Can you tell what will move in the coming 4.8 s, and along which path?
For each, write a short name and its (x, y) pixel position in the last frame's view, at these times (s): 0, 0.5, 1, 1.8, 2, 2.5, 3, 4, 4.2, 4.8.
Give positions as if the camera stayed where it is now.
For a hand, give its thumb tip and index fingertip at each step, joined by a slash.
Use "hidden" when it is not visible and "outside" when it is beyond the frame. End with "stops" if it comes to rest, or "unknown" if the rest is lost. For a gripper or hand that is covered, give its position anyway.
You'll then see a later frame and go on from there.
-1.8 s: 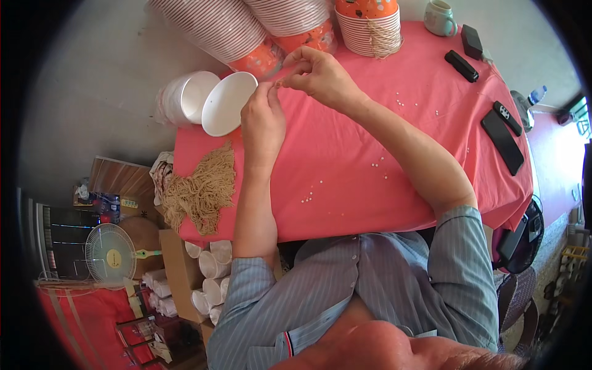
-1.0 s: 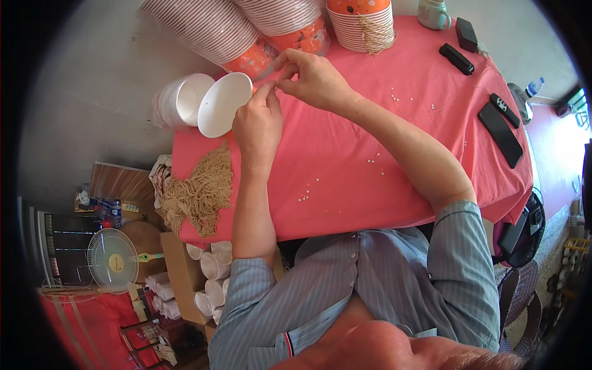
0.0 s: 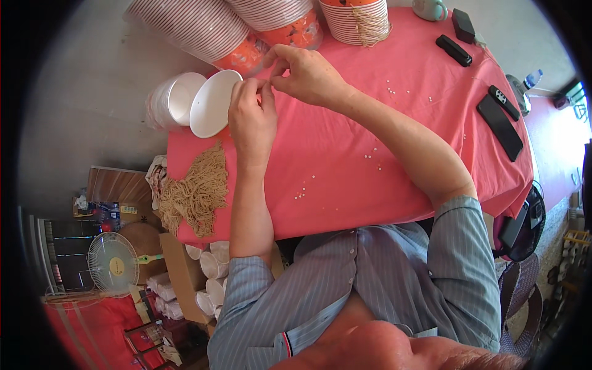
orange paper bucket: (224, 105) (224, 105) (223, 104) (224, 105) (257, 101) (251, 98) (250, 96) (250, 94) stops
piece of tan twine: (268, 81) (268, 83) (265, 80) (264, 81) (265, 78) (247, 88) (260, 72) (256, 66) (266, 48) (231, 70)
left hand: (269, 84)/(266, 87) (267, 84)/(265, 87) (262, 80)/(266, 80) (260, 81)/(260, 80) (234, 81)/(234, 75) (234, 80)/(237, 78) (242, 85)/(243, 77) (257, 94)/(259, 88) (261, 96)/(263, 91) (265, 95)/(259, 85)
right hand: (277, 80)/(272, 66) (276, 81)/(271, 68) (276, 82)/(270, 67) (275, 82)/(269, 67) (284, 75)/(280, 65) (261, 79)/(258, 76) (266, 54)/(269, 65) (266, 31)/(267, 47) outside/(290, 10) (296, 31)/(267, 40)

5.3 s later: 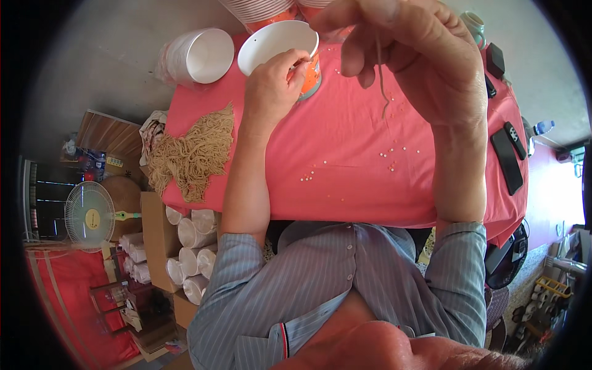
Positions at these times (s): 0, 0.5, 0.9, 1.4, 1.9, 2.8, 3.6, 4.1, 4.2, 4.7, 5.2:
orange paper bucket: (282, 57) (282, 57) (283, 57) (283, 53) (323, 72) (354, 89) (354, 89) (354, 89) (354, 89) (357, 88) (357, 56)
piece of tan twine: (377, 46) (365, 13) (411, 12) (431, 18) (389, 85) (319, 65) (308, 61) (310, 58) (310, 59) (317, 67) (319, 63)
left hand: (306, 63)/(303, 58) (311, 66)/(309, 62) (310, 64)/(308, 63) (311, 65)/(309, 59) (276, 55)/(279, 56) (301, 78)/(305, 57) (305, 68)/(305, 61) (304, 65)/(303, 57) (304, 65)/(304, 58) (315, 95)/(316, 59) (318, 86)/(317, 56)
right hand: (371, 2)/(336, 4) outside unknown

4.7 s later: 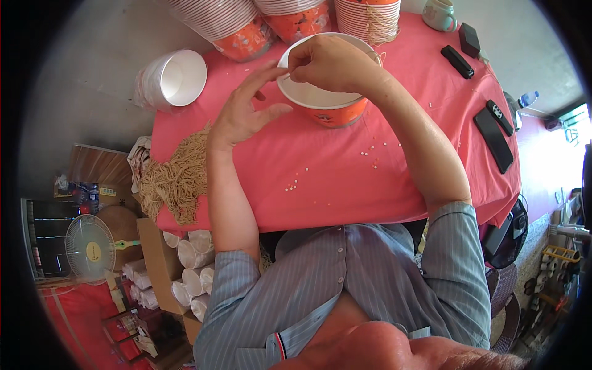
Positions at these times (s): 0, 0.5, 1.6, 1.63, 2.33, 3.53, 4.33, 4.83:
orange paper bucket: (328, 91) (326, 59) (327, 58) (327, 58) (328, 57) (317, 69) (312, 86) (311, 90)
piece of tan twine: (286, 76) (287, 71) (286, 71) (285, 71) (380, 45) (329, 40) (278, 69) (274, 71)
left hand: (287, 104)/(283, 68) (290, 94)/(284, 65) (288, 92)/(283, 64) (288, 92)/(283, 64) (287, 87)/(279, 61) (254, 68)/(255, 57) (270, 71)/(275, 69) (265, 72)/(270, 74)
right hand: (301, 74)/(298, 74) (299, 67)/(301, 70) (295, 68)/(300, 73) (296, 68)/(300, 73) (297, 72)/(296, 74) (269, 84)/(265, 64) (273, 52)/(273, 58) (290, 64)/(273, 54)

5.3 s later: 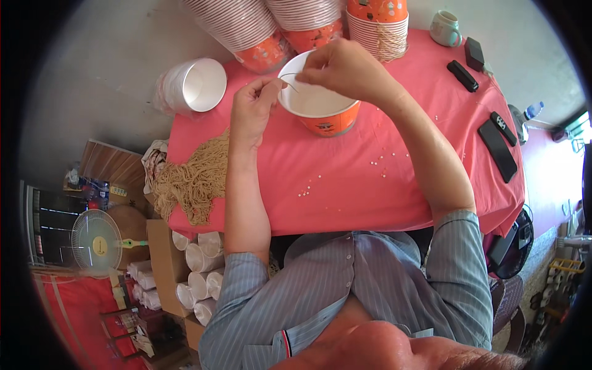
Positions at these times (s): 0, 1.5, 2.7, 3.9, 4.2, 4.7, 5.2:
piece of tan twine: (290, 79) (291, 88) (295, 83) (301, 88) (300, 87) (303, 95) (305, 94)
left hand: (279, 83)/(287, 87) (284, 85)/(293, 85) (282, 81)/(291, 85) (293, 92)/(297, 95) (291, 91)/(297, 94) (295, 98)/(299, 103) (300, 99)/(301, 99)
right hand: (304, 77)/(304, 69) (294, 82)/(297, 84) (309, 81)/(306, 80) (304, 78)/(301, 80) (304, 77)/(302, 79) (303, 84)/(303, 88) (305, 83)/(304, 88)

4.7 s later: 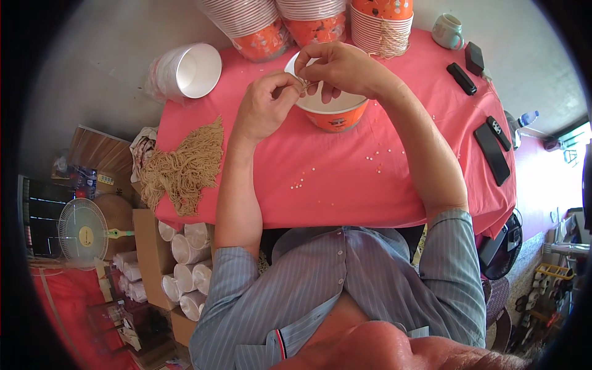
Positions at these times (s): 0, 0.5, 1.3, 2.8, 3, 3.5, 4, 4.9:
piece of tan twine: (304, 85) (306, 84) (303, 83) (300, 85) (300, 86) (298, 83) (308, 65) (301, 68)
left hand: (296, 87)/(299, 92) (300, 88)/(301, 89) (295, 84)/(299, 86) (288, 89)/(298, 86) (285, 91)/(298, 88) (275, 87)/(287, 88) (298, 76)/(293, 60) (295, 76)/(295, 67)
right hand: (305, 73)/(304, 77) (307, 73)/(305, 78) (310, 78)/(306, 76) (309, 89)/(307, 86) (309, 88)/(307, 86) (311, 77)/(307, 72) (313, 63)/(304, 60) (314, 67)/(313, 65)

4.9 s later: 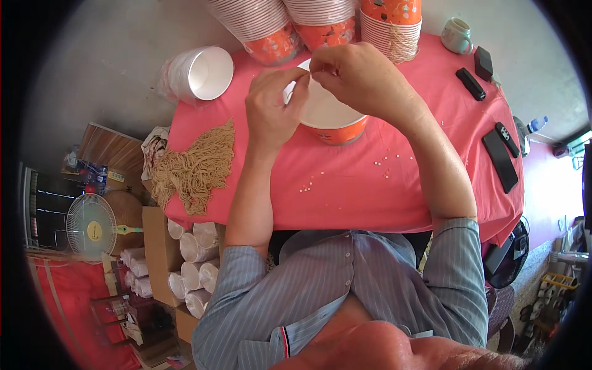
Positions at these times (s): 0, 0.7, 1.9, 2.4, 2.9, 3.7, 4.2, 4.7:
orange paper bucket: (330, 106) (337, 98) (340, 108) (344, 103) (349, 98) (328, 93) (300, 84) (307, 95)
piece of tan twine: (310, 74) (335, 67) (303, 83) (301, 83) (302, 81) (309, 91) (281, 60) (273, 62)
left hand: (304, 82)/(304, 73) (285, 80)/(287, 77) (295, 85)/(299, 81) (296, 92)/(303, 86) (302, 96)/(308, 85) (306, 94)/(309, 87) (252, 70)/(251, 67) (274, 75)/(277, 72)
right hand: (323, 73)/(322, 71) (365, 42)/(362, 34) (303, 73)/(309, 78) (303, 68)/(307, 74) (298, 66)/(298, 76) (311, 80)/(311, 84) (336, 76)/(344, 69) (314, 65)/(316, 59)

